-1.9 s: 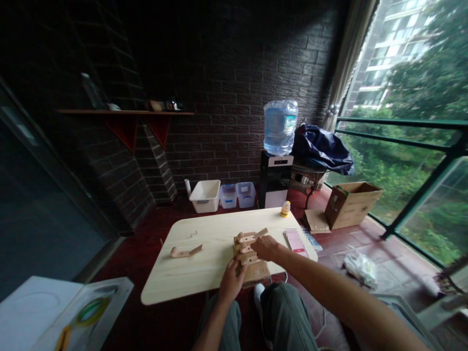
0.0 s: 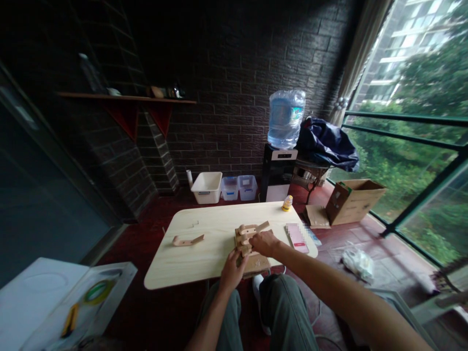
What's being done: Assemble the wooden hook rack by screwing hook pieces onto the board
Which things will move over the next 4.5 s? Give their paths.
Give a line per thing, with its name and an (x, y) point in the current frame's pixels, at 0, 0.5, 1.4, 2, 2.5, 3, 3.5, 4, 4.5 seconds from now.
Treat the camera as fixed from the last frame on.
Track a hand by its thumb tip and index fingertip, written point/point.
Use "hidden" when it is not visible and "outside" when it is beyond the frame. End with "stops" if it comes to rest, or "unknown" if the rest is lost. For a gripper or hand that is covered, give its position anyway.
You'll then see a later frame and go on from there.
small yellow and black screwdriver: hidden hidden (269, 249) (279, 262) (279, 266) (279, 267) (277, 269) (273, 274) (272, 268)
left hand: (246, 257)/(245, 249) (246, 258)/(245, 250) (239, 273)/(236, 269) (260, 262)/(262, 260) (262, 260)/(265, 260) (263, 262)/(264, 264) (263, 264)/(265, 265) (258, 268)/(262, 270) (258, 265)/(258, 260)
right hand: (253, 248)/(255, 246) (257, 246)/(258, 242) (269, 249)/(267, 248) (281, 266)/(279, 263) (281, 270)/(277, 267) (282, 273)/(279, 268) (281, 274)/(277, 270) (276, 278)/(272, 274) (277, 274)/(273, 271)

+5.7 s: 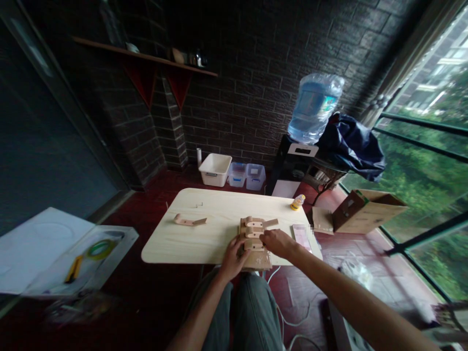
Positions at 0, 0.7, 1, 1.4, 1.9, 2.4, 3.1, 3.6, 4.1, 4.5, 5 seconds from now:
small yellow and black screwdriver: hidden hidden hidden (268, 244) (286, 249) (292, 250) (296, 245) (298, 243) (276, 246) (266, 242) hidden
left hand: (249, 250)/(248, 242) (249, 254)/(248, 244) (250, 253)/(248, 243) (250, 254)/(248, 245) (250, 253)/(248, 244) (254, 246)/(252, 239) (258, 244)/(256, 238) (257, 246)/(255, 239) (254, 250)/(252, 242) stops
right hand: (266, 242)/(263, 242) (267, 244)/(266, 244) (265, 245)/(267, 243) (270, 245)/(270, 242) (288, 254)/(288, 252) (289, 252)/(285, 251) unknown

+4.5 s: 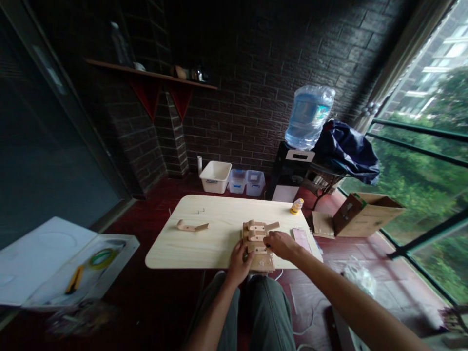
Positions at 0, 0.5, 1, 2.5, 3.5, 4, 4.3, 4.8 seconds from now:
right hand: (271, 246)/(268, 247) (270, 249)/(268, 241) (268, 247)/(269, 243) (273, 247)/(270, 236) (273, 253)/(278, 240) (273, 253)/(278, 242) (272, 255)/(279, 245) (272, 252)/(274, 241)

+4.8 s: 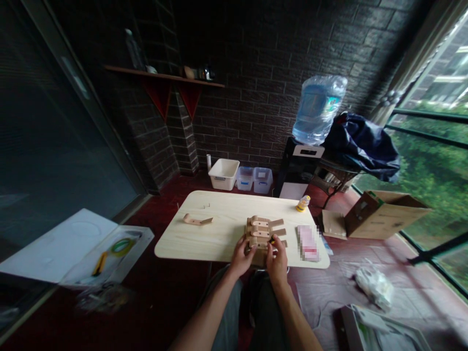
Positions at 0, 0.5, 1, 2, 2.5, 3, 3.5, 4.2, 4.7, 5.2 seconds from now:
small yellow and black screwdriver: (272, 242) (275, 242) (273, 243) hidden hidden hidden hidden hidden (281, 240) (290, 253)
right hand: (271, 247)/(273, 237) (272, 246)/(279, 237) (272, 248)/(274, 238) (270, 238)/(270, 233) (270, 240)/(269, 236) (272, 243)/(271, 238) unknown

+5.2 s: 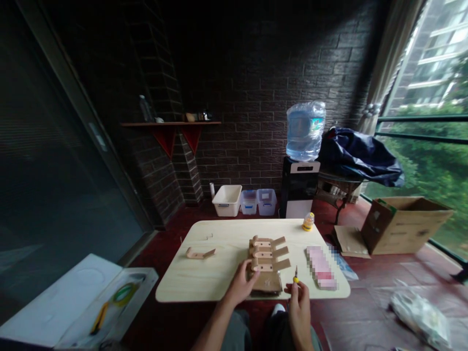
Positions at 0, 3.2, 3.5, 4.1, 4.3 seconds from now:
small yellow and black screwdriver: (296, 280) (282, 271) (285, 271) (287, 272) (287, 275)
left hand: (257, 273)/(254, 263) (224, 247)/(225, 247) (225, 250)/(225, 250) (223, 253)/(224, 249) (220, 255)/(220, 245)
right hand: (295, 286)/(292, 284) (280, 275)/(281, 277) (284, 275)/(282, 276) (286, 276)/(284, 276) (286, 279)/(284, 278)

